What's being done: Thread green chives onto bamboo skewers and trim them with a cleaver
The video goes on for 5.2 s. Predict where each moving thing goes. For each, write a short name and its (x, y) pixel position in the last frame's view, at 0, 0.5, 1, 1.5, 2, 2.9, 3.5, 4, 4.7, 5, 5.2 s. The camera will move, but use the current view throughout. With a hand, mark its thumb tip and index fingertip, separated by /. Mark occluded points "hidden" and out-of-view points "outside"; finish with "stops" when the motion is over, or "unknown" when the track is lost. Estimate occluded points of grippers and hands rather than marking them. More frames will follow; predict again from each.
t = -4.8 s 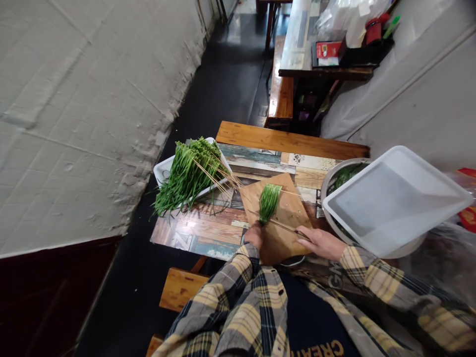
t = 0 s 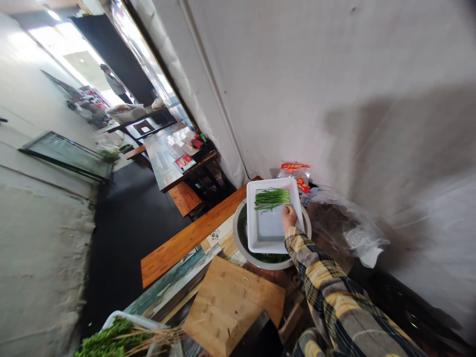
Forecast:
cleaver with dark blade: (259, 338) (259, 338) (259, 338) (259, 338) (259, 338) outside outside (284, 307) (255, 291) (252, 289) (250, 291)
bamboo skewer of green chives: hidden hidden (266, 210) (214, 326) (215, 323) (229, 304) (230, 303) (234, 295) (233, 300) (232, 305) (232, 305)

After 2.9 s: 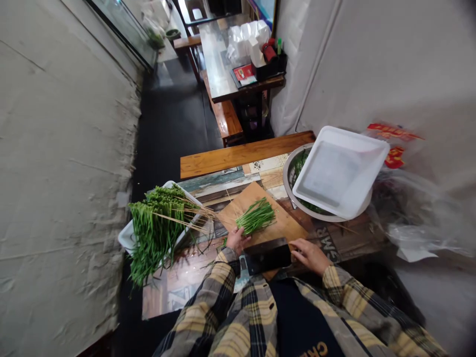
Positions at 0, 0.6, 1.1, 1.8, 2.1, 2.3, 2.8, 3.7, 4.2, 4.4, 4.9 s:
cleaver with dark blade: (269, 257) (277, 262) (302, 238) (281, 217) (281, 215) (280, 215) (278, 217) (271, 209) (290, 231) (289, 245) (284, 243)
left hand: (247, 224)/(246, 225) (252, 232)/(246, 214) (257, 226)/(251, 209) (264, 220)/(263, 204) (267, 219)/(261, 203) (267, 217)/(261, 203) (267, 217)/(261, 203) (267, 220)/(261, 203) (238, 231)/(235, 229) (239, 236)/(237, 237) (246, 228)/(244, 234)
right hand: (294, 251)/(288, 245) (305, 270)/(298, 264) (319, 267)/(316, 258) (292, 238)/(290, 233) (292, 238)/(290, 233) (293, 239)/(290, 234) (290, 238)/(287, 235) (283, 228)/(281, 226) (314, 259)/(310, 245) (315, 270)/(309, 254) (312, 264)/(305, 254)

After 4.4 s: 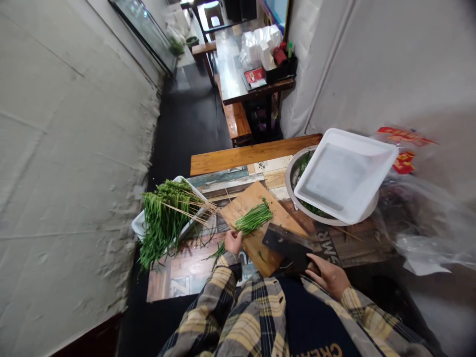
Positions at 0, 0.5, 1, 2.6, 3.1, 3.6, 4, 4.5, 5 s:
bamboo skewer of green chives: (254, 217) (254, 215) (258, 219) hidden (338, 153) (335, 159) (333, 164) stops
white translucent plastic tray: (345, 175) (345, 175) (345, 175) (345, 175) (345, 175) (345, 175) (337, 170) (331, 175) (337, 177)
left hand: (239, 232)/(237, 232) (245, 224)/(243, 229) (250, 222)/(249, 224) unknown
right hand: (310, 271)/(306, 255) (309, 265)/(302, 255) (292, 227)/(285, 212) unknown

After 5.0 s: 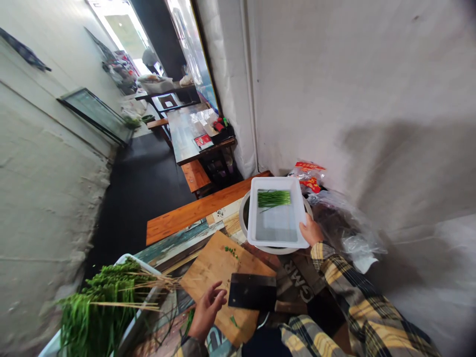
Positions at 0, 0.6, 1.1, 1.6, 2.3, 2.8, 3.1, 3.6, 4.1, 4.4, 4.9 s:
bamboo skewer of long green chives: hidden hidden hidden hidden outside outside outside (222, 311) (268, 284) (281, 276) (283, 249)
left hand: (224, 289)/(222, 283) (197, 322)/(197, 316) outside (62, 352)/(51, 345) outside outside/(128, 318) (163, 344)/(180, 308) (225, 310)/(232, 306) (270, 284)/(281, 276) (283, 289)/(288, 284) (279, 260)/(275, 257)

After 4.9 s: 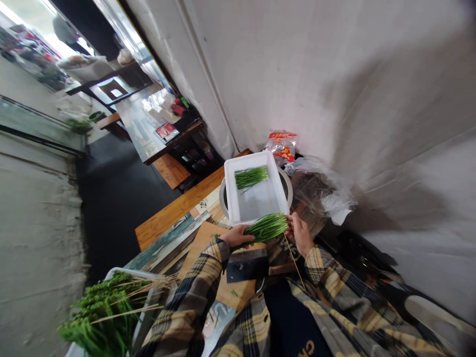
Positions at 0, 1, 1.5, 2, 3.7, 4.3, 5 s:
bamboo skewer of green chives: (251, 178) (251, 178) (251, 178) (251, 178) (237, 184) (182, 266) (192, 261)
bamboo skewer of long green chives: (262, 228) (258, 229) (257, 231) (257, 236) (215, 281) (213, 291) (216, 285)
left hand: (259, 240)/(256, 236) (241, 249)/(242, 244) (242, 249)/(240, 246) (240, 253)/(240, 251) (199, 311)/(196, 302) (196, 332)/(193, 324) (200, 327)/(197, 320)
right hand: (293, 214)/(282, 217) (278, 219)/(280, 222) (279, 222)/(279, 224) (278, 226)/(279, 230) (242, 195)/(245, 191) (202, 255)/(205, 256) (229, 242)/(228, 243)

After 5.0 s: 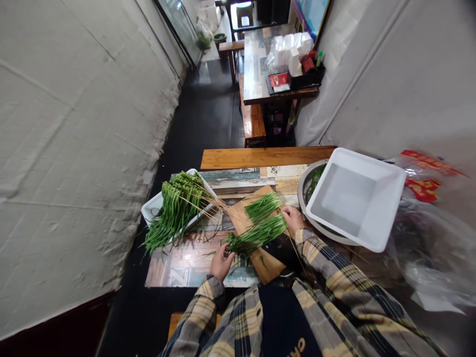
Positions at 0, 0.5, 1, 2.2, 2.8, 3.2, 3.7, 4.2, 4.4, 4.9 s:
cleaver with dark blade: (281, 250) (281, 250) (281, 250) (281, 250) (281, 250) (281, 250) (281, 250) (288, 253) (291, 256) (275, 248)
bamboo skewer of long green chives: (257, 235) (259, 234) (261, 232) (260, 232) (261, 230) (264, 228) (262, 231) stops
left hand: (233, 252)/(231, 245) (234, 245)/(232, 233) (252, 246)/(253, 230) (254, 245)/(253, 233) (255, 245)/(255, 233) (258, 240)/(258, 229) (251, 250)/(244, 236) (263, 249)/(254, 227) (257, 244)/(254, 227) (254, 240)/(255, 229)
right hand: (285, 213)/(282, 212) (292, 227)/(292, 227) (293, 224)/(292, 227) (293, 224)/(285, 216) (294, 241)/(294, 243) (298, 236)/(295, 237) (302, 255)/(299, 253) (306, 279)/(300, 269) (316, 289)/(307, 279) (289, 271)/(285, 270)

